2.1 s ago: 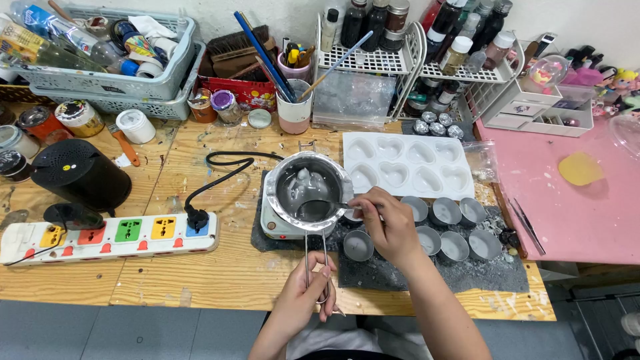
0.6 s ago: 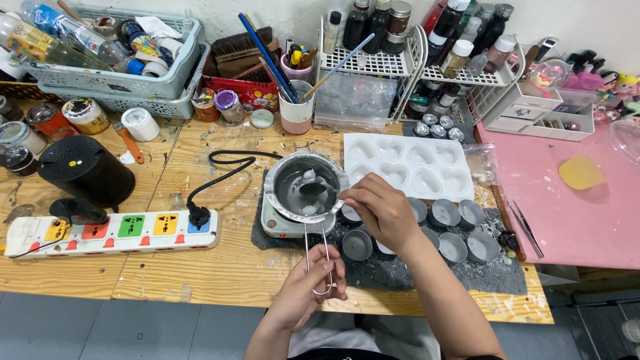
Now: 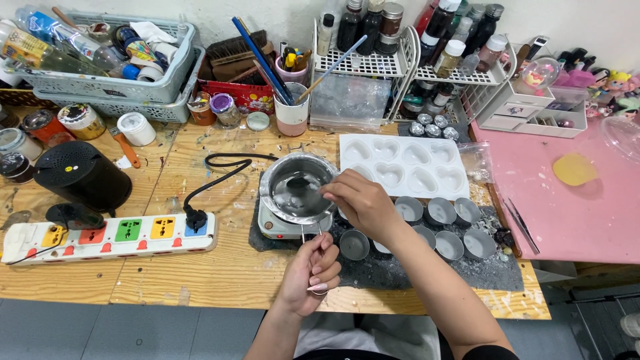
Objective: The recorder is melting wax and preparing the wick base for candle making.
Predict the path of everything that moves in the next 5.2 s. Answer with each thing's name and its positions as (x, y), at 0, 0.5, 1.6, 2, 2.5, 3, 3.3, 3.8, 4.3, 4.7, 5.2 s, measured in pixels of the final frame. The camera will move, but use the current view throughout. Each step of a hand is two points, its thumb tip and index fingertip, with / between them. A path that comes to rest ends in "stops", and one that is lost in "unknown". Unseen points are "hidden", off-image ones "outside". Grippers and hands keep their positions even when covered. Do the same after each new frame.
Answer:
metal spoon: (306, 186) (306, 197) (310, 202) (306, 197) (307, 195) (324, 180) (328, 188) (327, 188) (315, 209) (319, 187) (316, 198)
right hand: (325, 197)/(324, 190) (327, 207)/(324, 199) (332, 207)/(329, 205) (327, 207)/(326, 202) (327, 201)/(324, 196) (344, 192)/(343, 187) (354, 179)/(348, 185) (361, 197)/(353, 199) (344, 216)/(345, 215) (350, 197)/(345, 195) (340, 210)/(338, 205)

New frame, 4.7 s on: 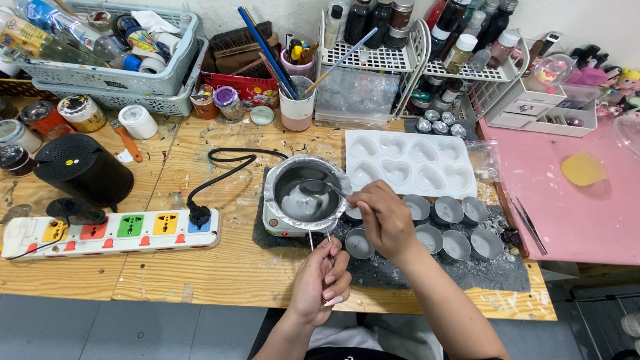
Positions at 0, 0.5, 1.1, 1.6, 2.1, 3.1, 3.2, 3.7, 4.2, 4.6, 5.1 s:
right hand: (358, 199)/(354, 197) (347, 212)/(346, 207) (338, 214)/(338, 209) (372, 182)/(362, 186) (343, 197)/(344, 195) (348, 176)/(343, 182) (353, 179)/(347, 185) (329, 199)/(329, 194) (363, 174)/(353, 183) (372, 170)/(358, 180) (379, 174)/(366, 181)

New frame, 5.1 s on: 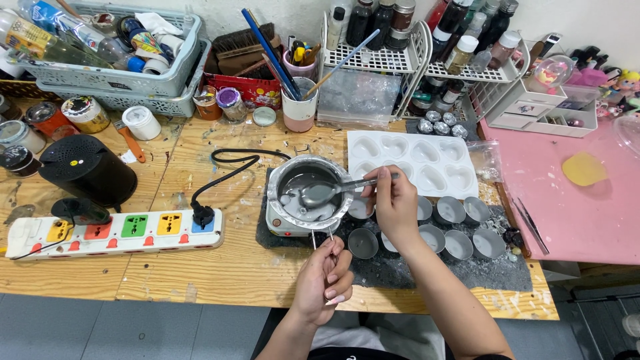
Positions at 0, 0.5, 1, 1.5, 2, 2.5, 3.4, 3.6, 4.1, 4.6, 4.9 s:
metal spoon: (338, 188) (324, 199) (326, 194) (326, 197) (335, 194) (336, 188) (321, 199) (313, 191) (323, 189) (325, 192) (334, 189)
right hand: (382, 171)/(369, 179) (350, 207)/(350, 204) (348, 207)/(348, 202) (348, 203)/(347, 200) (363, 169)/(355, 181) (378, 168)/(366, 178) (337, 213)/(337, 207) (335, 213)/(331, 202) (342, 203)/(342, 196) (341, 199)/(342, 195) (365, 168)/(357, 179)

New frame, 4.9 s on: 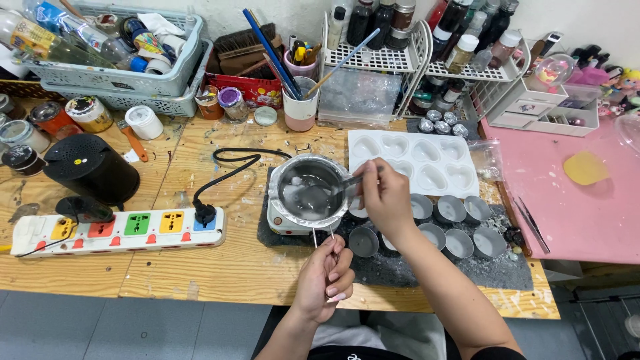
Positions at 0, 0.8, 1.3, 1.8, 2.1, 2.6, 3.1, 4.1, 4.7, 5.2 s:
metal spoon: (334, 188) (338, 192) (340, 193) (331, 198) (322, 207) (332, 198) (341, 180) (331, 194) (343, 188) (326, 190)
right hand: (365, 167)/(357, 177) (369, 176)/(358, 186) (375, 184)/(364, 192) (356, 207)/(354, 205) (347, 208)/(342, 209) (378, 174)/(361, 185) (367, 181)/(361, 180) (347, 218)/(345, 208) (373, 178)/(365, 184) (351, 193)/(345, 190)

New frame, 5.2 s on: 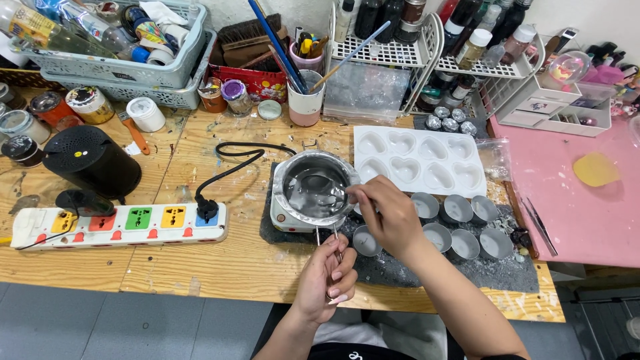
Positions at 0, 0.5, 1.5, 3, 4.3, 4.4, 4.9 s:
steel melting pot with wire handle: (316, 190) (316, 190) (317, 190) (316, 191) (329, 192) stops
metal spoon: (331, 188) (320, 195) (341, 181) (349, 172) (359, 184) stops
left hand: (333, 239)/(340, 251) (334, 240)/(341, 252) (333, 239)/(340, 251) (329, 238)/(340, 249) (268, 238)/(285, 246) (268, 239)/(284, 249) (280, 244)/(281, 262)
right hand: (357, 192)/(351, 189) (339, 212)/(337, 204) (372, 174)/(362, 177) (386, 173)/(376, 175) (400, 178)/(387, 180) (396, 180)/(386, 181) (467, 200)/(474, 191)

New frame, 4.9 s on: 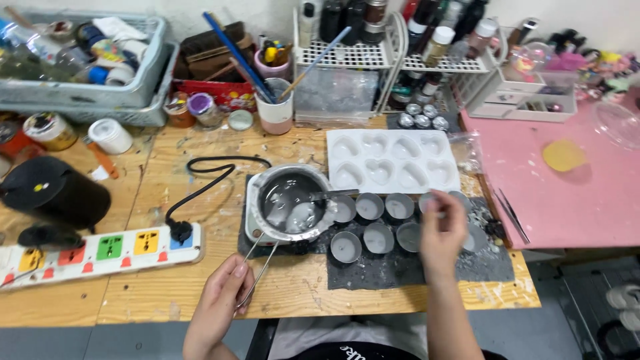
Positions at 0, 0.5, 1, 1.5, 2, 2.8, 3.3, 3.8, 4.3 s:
metal tweezers: (511, 215) (515, 206) (329, 205) (287, 206) (290, 206) (295, 200) (294, 201) (316, 192) (314, 202)
right hand: (427, 201)/(433, 192) (513, 215)/(522, 219) (350, 217)/(347, 200) (293, 207)/(299, 203) (300, 202)/(301, 197) (300, 204)/(303, 197) (299, 200)/(300, 199) (324, 187)/(322, 185) (324, 201)/(328, 196)

